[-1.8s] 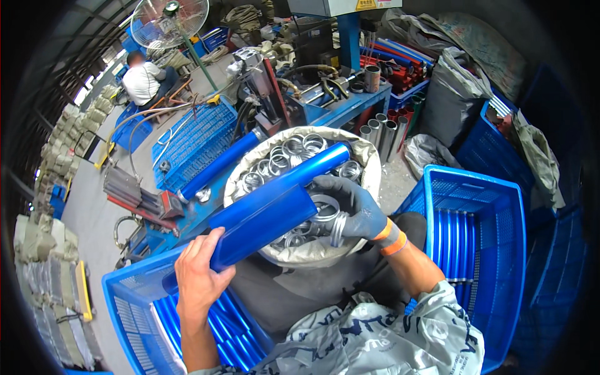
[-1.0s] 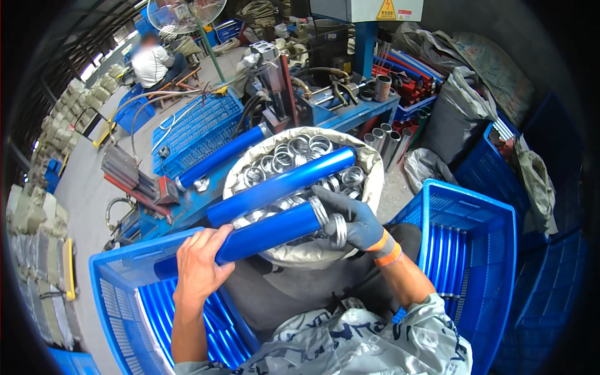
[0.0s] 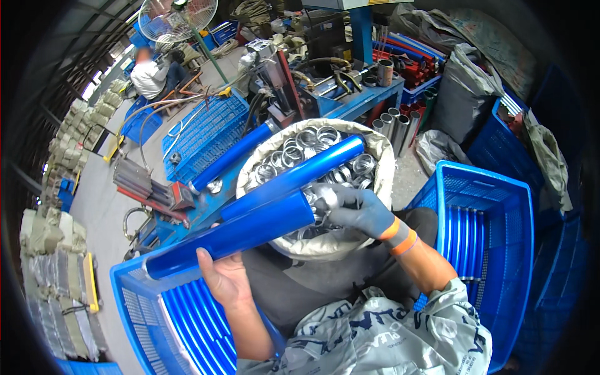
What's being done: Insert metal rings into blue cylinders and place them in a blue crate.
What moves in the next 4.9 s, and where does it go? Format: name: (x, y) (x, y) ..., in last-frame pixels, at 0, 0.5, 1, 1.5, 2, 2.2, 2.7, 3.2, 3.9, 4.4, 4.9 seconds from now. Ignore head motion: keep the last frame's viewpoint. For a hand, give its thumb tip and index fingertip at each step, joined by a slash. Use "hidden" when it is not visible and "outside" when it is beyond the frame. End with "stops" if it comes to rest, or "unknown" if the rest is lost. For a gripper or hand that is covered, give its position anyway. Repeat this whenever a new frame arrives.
blue metal cylinder: (230, 238) (235, 242) (219, 233) (186, 276) (123, 236) (199, 147) (222, 159) (217, 163) hidden hidden hidden
blue metal cylinder: (292, 178) (292, 178) (292, 178) (292, 178) (292, 178) (292, 178) (292, 178) (292, 178) (292, 178) (269, 168) (263, 146)
blue metal cylinder: (231, 157) (231, 157) (231, 157) (210, 165) (190, 62) (290, 7) (455, 74) (483, 118) (461, 317) (407, 316) hidden
silver threaded ring: (147, 269) (146, 274) (161, 267) (153, 316) (54, 255) (152, 195) (179, 190) (175, 193) hidden hidden hidden
silver threaded ring: (322, 198) (318, 205) (276, 193) (205, 234) (166, 198) (228, 99) (260, 130) (255, 131) hidden hidden hidden
left hand: (196, 252)/(204, 228) (214, 253)/(214, 231) (195, 247)/(203, 225) (172, 293)/(177, 279) (130, 234)/(125, 225) (193, 167)/(183, 147) (221, 165)/(222, 158) (220, 166)/(220, 158) (235, 148)/(237, 132) (272, 183)/(273, 156) (249, 174)/(248, 139)
right hand: (333, 215)/(318, 200) (326, 220)/(315, 185) (307, 187)/(294, 161) (229, 151)/(224, 142) (211, 92)/(208, 69) (288, 55)/(294, 35) (427, 127)/(435, 105) (474, 151)/(477, 140) (445, 335)/(457, 335) (403, 337)/(412, 333) (441, 251)/(445, 243)

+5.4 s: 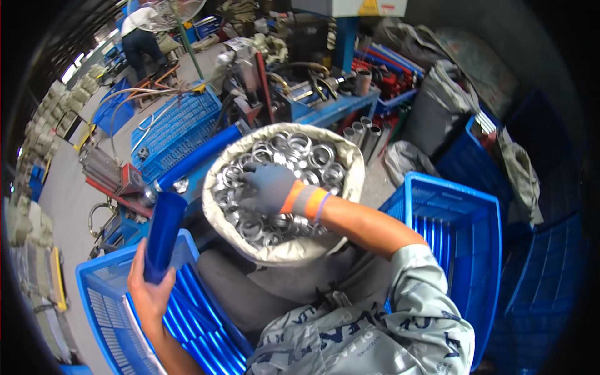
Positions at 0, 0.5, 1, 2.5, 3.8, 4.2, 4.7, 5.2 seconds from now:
blue metal cylinder: (161, 244) (159, 257) (162, 250) (190, 232) (199, 237) (126, 238) (181, 233) (182, 237)
silver threaded ring: hidden hidden hidden (284, 187) (269, 199) (27, 206) (96, 269) (96, 271)
silver threaded ring: hidden hidden hidden hidden (313, 221) (288, 186) (283, 203) (272, 199)
left hand: (170, 272)/(145, 240) (171, 282)/(144, 253) (174, 265)/(153, 230) (194, 252)/(182, 207) (203, 252)/(201, 211) (124, 240)/(119, 210) (133, 257)/(146, 228) (143, 255)/(157, 231)
right hand: (244, 204)/(245, 180) (226, 187)/(226, 174) (263, 184)/(269, 173) (281, 178)/(280, 177) (281, 208)/(270, 170) (299, 186)/(286, 193) (284, 228)/(274, 181) (280, 217)/(269, 173)

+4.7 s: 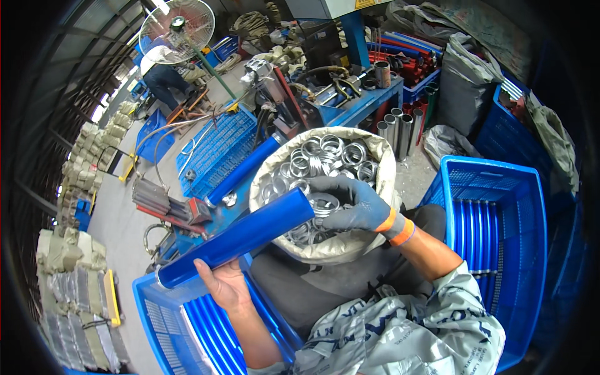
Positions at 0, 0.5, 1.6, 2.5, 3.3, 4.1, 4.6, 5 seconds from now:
blue metal cylinder: (243, 170) (243, 170) (236, 176) (332, 30) (514, 124) (460, 308) hidden hidden
blue metal cylinder: (236, 240) (235, 242) (204, 241) (210, 169) (232, 173) (242, 173) stops
silver threaded ring: (278, 139) (278, 139) hidden (342, 143) (467, 217) hidden hidden hidden
silver threaded ring: (160, 277) (159, 278) (162, 275) (176, 206) (197, 205) hidden hidden (214, 203)
silver threaded ring: (322, 204) (314, 202) (245, 201) (262, 129) (278, 140) hidden hidden hidden
left hand: (195, 264)/(205, 240) (203, 262)/(214, 241) (196, 270)/(204, 256) (213, 172)/(220, 173) (233, 173)/(241, 176) (225, 241)/(230, 240) (261, 303)/(259, 300) (287, 338)/(285, 345)
right hand: (325, 226)/(312, 186) (320, 216)/(307, 180) (245, 157)/(243, 141) (321, 117)/(320, 89) (479, 188)/(487, 172) (446, 335)/(455, 331) (471, 291)/(473, 289) (423, 180)/(419, 166)

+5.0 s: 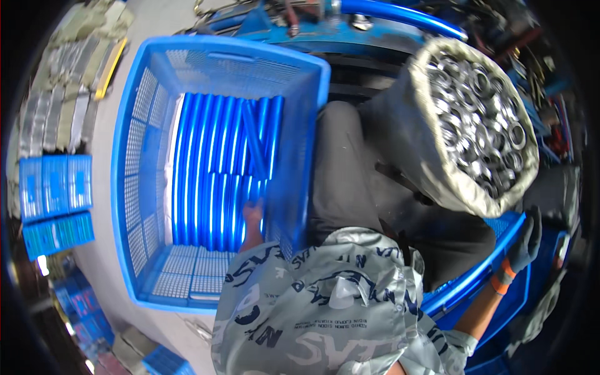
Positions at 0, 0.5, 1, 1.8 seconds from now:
blue metal cylinder: (253, 139) (253, 140) (211, 116) (407, 114)
left hand: (259, 196)/(249, 200) (271, 176)/(261, 178) (249, 145)/(252, 137) (368, 119)/(406, 73)
right hand: (528, 218)/(535, 206) (483, 186)/(490, 157) (477, 169)/(487, 156) (537, 184)/(533, 149)

